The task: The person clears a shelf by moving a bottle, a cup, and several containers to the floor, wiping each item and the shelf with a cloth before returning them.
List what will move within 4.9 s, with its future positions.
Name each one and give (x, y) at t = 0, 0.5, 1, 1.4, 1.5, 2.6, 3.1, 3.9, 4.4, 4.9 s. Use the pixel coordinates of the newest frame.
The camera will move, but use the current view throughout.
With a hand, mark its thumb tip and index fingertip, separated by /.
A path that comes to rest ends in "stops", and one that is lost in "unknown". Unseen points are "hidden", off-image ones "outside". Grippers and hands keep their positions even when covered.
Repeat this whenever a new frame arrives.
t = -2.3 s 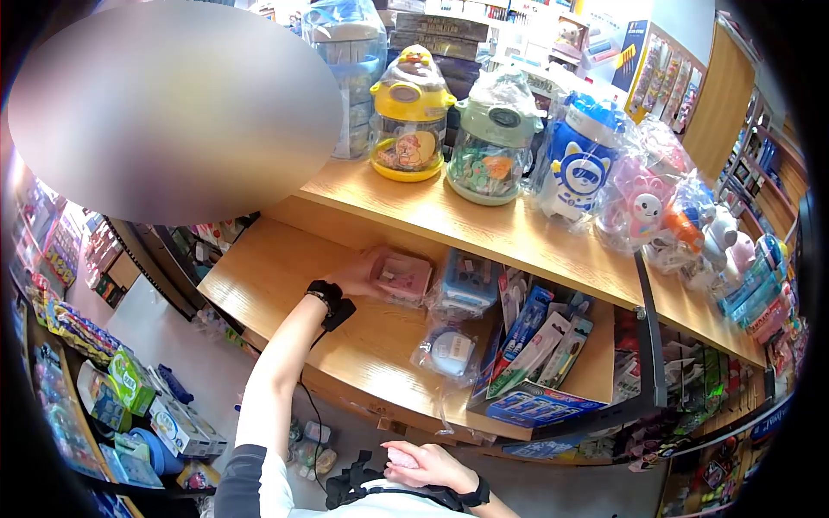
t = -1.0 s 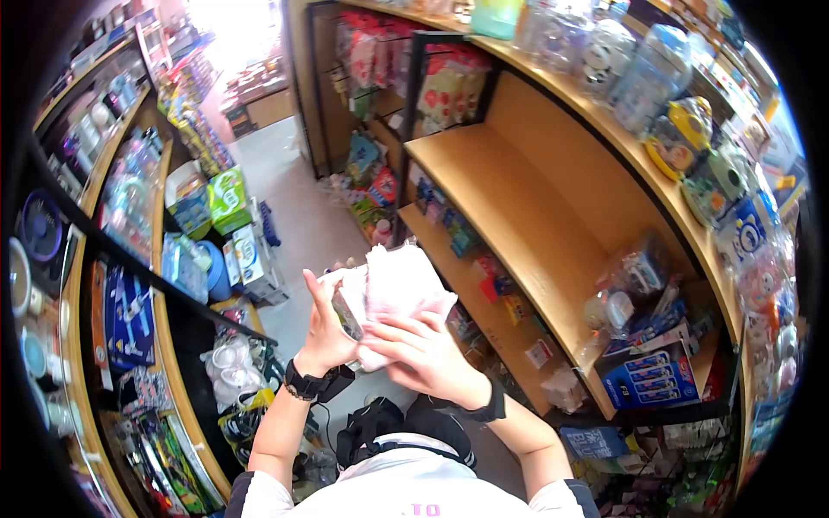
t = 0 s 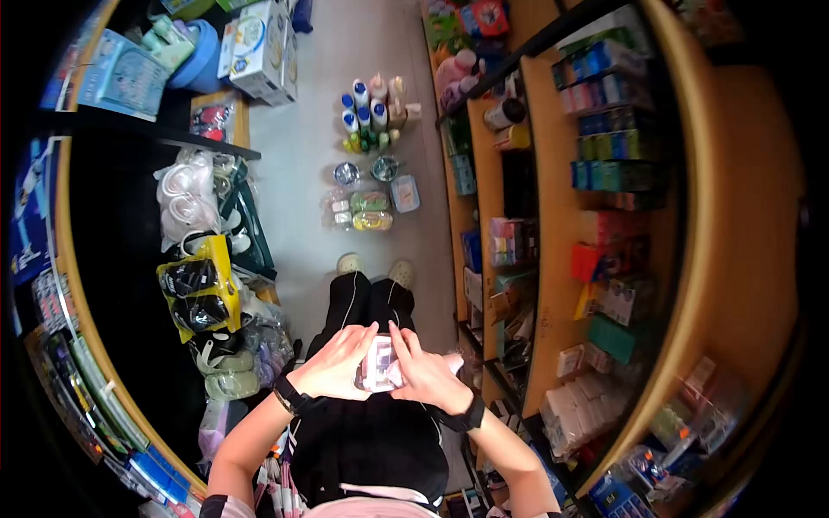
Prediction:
pink rectangular lidded container: (382, 363) (417, 241) (406, 187) stops
pale pink cloth: (451, 364) hidden hidden hidden hidden outside outside (677, 507) (601, 499) (471, 459)
small white box in plastic wrap: (679, 444) (679, 444) (679, 444) (679, 444) (679, 444) (679, 444) (679, 444) (642, 486) (568, 434) (404, 390)
left hand: (366, 391)/(374, 320) (390, 337)/(388, 313) (384, 308)/(381, 292) (381, 309)/(376, 295) (380, 313)/(376, 297) (632, 461)/(656, 439) (690, 441)/(679, 429) (659, 473)/(661, 467) (560, 429)/(578, 413) (383, 392)/(397, 338)
right hand: (396, 393)/(393, 324) (407, 256)/(433, 247) (397, 202)/(422, 188) (400, 203)/(430, 184) (409, 216)/(430, 199) outside/(597, 500) outside/(634, 516) (659, 515)/(688, 503) outside (491, 440)/(486, 420)

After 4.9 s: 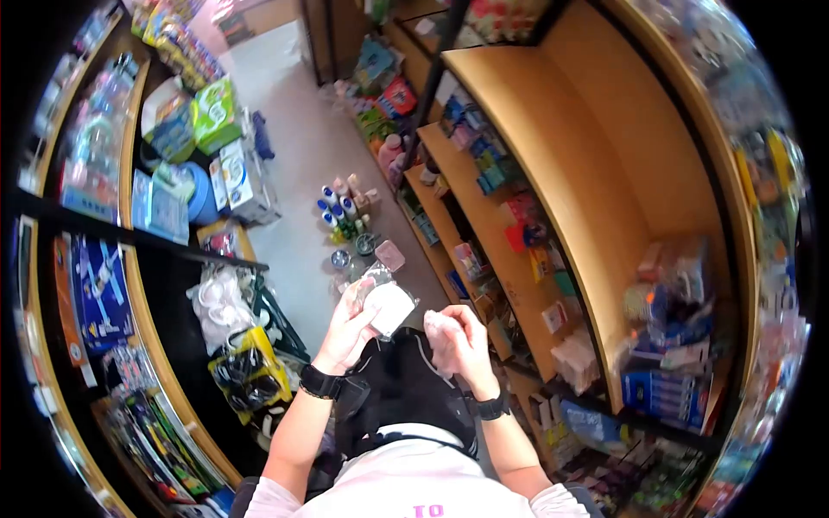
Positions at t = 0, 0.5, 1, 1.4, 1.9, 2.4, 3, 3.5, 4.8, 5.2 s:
pale pink cloth: (444, 344) (395, 333) (396, 276) (395, 311) (438, 362) (557, 433) (598, 356) (587, 366) (667, 333) (658, 324)
small white box in plastic wrap: (387, 307) (377, 318) (391, 260) (387, 301) (420, 342) (636, 337) (620, 314) (606, 332) (584, 322) (587, 324)
wrapped cup with blue slotted lid: (648, 302) (648, 302) (648, 302) (648, 302) (648, 302) (648, 302) (648, 302) (637, 305) (630, 301) (631, 299)
left hand: (375, 306)/(375, 280) (363, 322)/(356, 315) (361, 343)/(361, 342) (370, 337)/(365, 331) (405, 342)/(406, 331) (635, 320)/(641, 298) (645, 298)/(648, 276) (630, 334)/(643, 291) (619, 326)/(631, 286) (622, 328)/(632, 286)
right hand: (446, 324)/(440, 315) (387, 319)/(386, 319) (392, 259)/(397, 263) (390, 303)/(392, 300) (434, 349)/(433, 343) (572, 412)/(565, 398) (620, 337)/(635, 321) (600, 347)/(623, 323) (662, 343)/(669, 328) (641, 326)/(647, 313)

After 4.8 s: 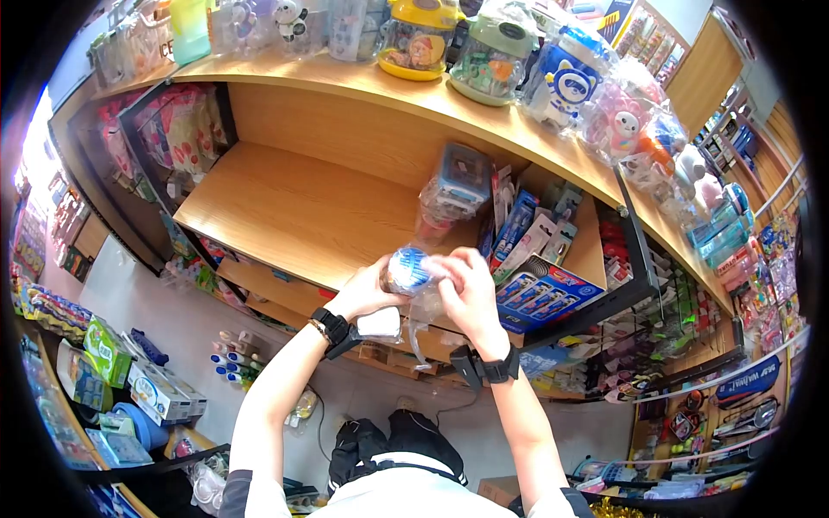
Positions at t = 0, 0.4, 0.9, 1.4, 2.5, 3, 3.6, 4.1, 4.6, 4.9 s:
pale pink cloth: (440, 269) (431, 269) (450, 268) (468, 283) (478, 367) (425, 409) (371, 421) (336, 414) (339, 426) (372, 416)
small white box in plastic wrap: (378, 322) (380, 323) (382, 325) (385, 325) (395, 421) (421, 479) (380, 469) (347, 456) (314, 432) (308, 424)
wrapped cup with blue slotted lid: (408, 269) (405, 268) (398, 276) (403, 269) (402, 361) (408, 444) (362, 444) (324, 428) (308, 423) (308, 423)
left hand: (408, 300)/(401, 257) (410, 299)/(400, 258) (410, 300)/(399, 260) (410, 300)/(399, 260) (409, 383)/(385, 343) (423, 453)/(390, 441) (374, 456)/(371, 456) (342, 457)/(347, 454) (317, 437)/(312, 438) (310, 429)/(303, 433)
right hand: (445, 281)/(436, 265) (415, 287)/(405, 274) (409, 266)/(399, 254) (420, 266)/(422, 259) (474, 363)/(455, 334) (429, 441)/(384, 441) (374, 444)/(351, 438) (332, 429)/(316, 422) (334, 427)/(322, 411) (364, 418)/(357, 403)

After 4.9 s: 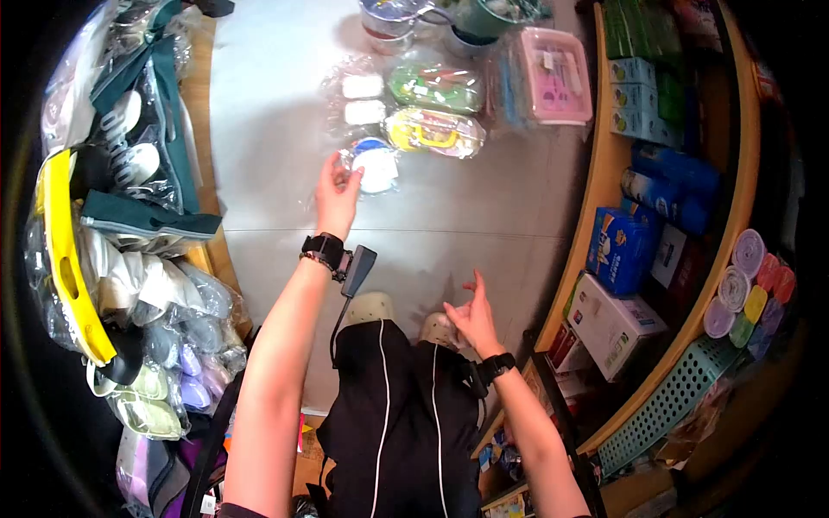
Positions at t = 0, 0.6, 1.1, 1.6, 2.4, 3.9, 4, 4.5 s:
pale pink cloth: (457, 326) (460, 345) (474, 396) hidden hidden hidden hidden hidden
left hand: (360, 170)/(339, 151) (326, 168)/(320, 165) (315, 244)/(307, 220) unknown
right hand: (446, 305)/(478, 270) (456, 323)/(483, 292) (479, 359)/(478, 367) unknown

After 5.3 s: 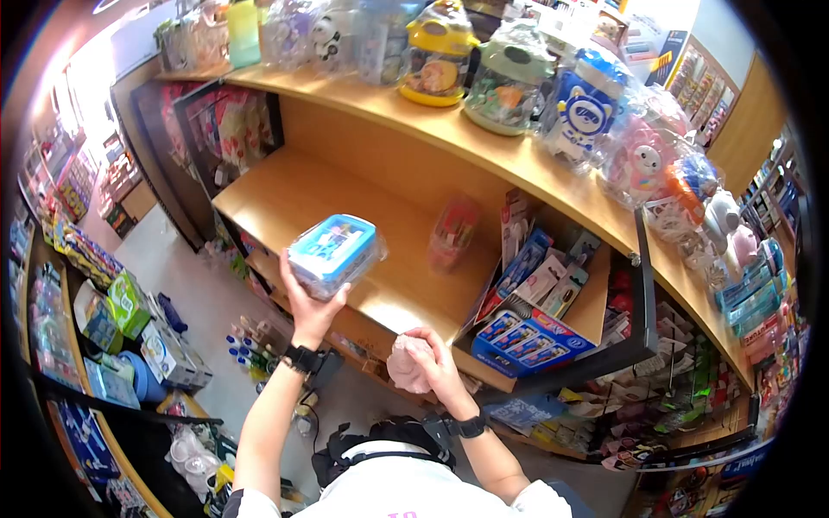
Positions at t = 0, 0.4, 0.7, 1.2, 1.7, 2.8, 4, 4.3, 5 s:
pale pink cloth: (409, 364) (425, 379) (426, 385) (429, 415) (454, 347) (423, 382) (433, 386) (430, 391) (425, 357)
clear container with blue lid: (333, 253) (352, 246) (353, 244) (353, 244) (353, 244) (353, 244) (404, 256) (401, 255) (415, 268)
red oval container in plastic wrap: (453, 232) (453, 232) (453, 232) (448, 225) (364, 311) (395, 297) (401, 301) (402, 302) hidden
left hand: (347, 291)/(285, 250) (366, 281)/(313, 243) (399, 272)/(345, 216) (461, 255)/(424, 222) (372, 358)/(335, 306) (401, 336)/(367, 290) (412, 297)/(369, 248) (414, 305)/(351, 266) (424, 306)/(364, 273)
right hand: (407, 349)/(404, 337) (418, 368)/(413, 361) (420, 380)/(414, 371) (424, 412)/(417, 403) (477, 360)/(468, 339) (433, 371)/(429, 362) (432, 385)/(426, 375) (430, 390)/(424, 382) (424, 347)/(437, 303)

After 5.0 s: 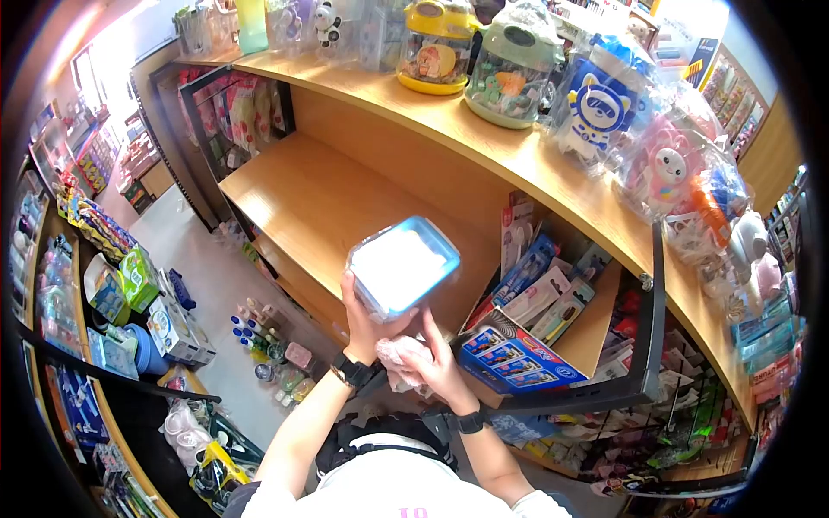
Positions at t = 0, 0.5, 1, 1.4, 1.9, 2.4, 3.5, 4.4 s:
pale pink cloth: (404, 363) (394, 362) (399, 345) (356, 378) (328, 453) (354, 433) hidden (341, 402)
clear container with blue lid: (404, 267) (405, 263) (365, 265) (321, 315) (299, 422) (334, 418) (328, 389) (326, 396)
left hand: (410, 309)/(346, 269) (416, 307)/(354, 270) (370, 309)/(308, 267) (338, 358)/(266, 319) (310, 454)/(261, 428) (343, 438)/(309, 423) (327, 400)/(308, 392) (305, 411)/(293, 397)
right hand: (403, 353)/(425, 307) (392, 351)/(414, 303) (407, 332)/(440, 282) (361, 365)/(371, 315) (317, 445)/(320, 425) (345, 428)/(345, 422) (334, 397)/(334, 390) (333, 403)/(331, 380)

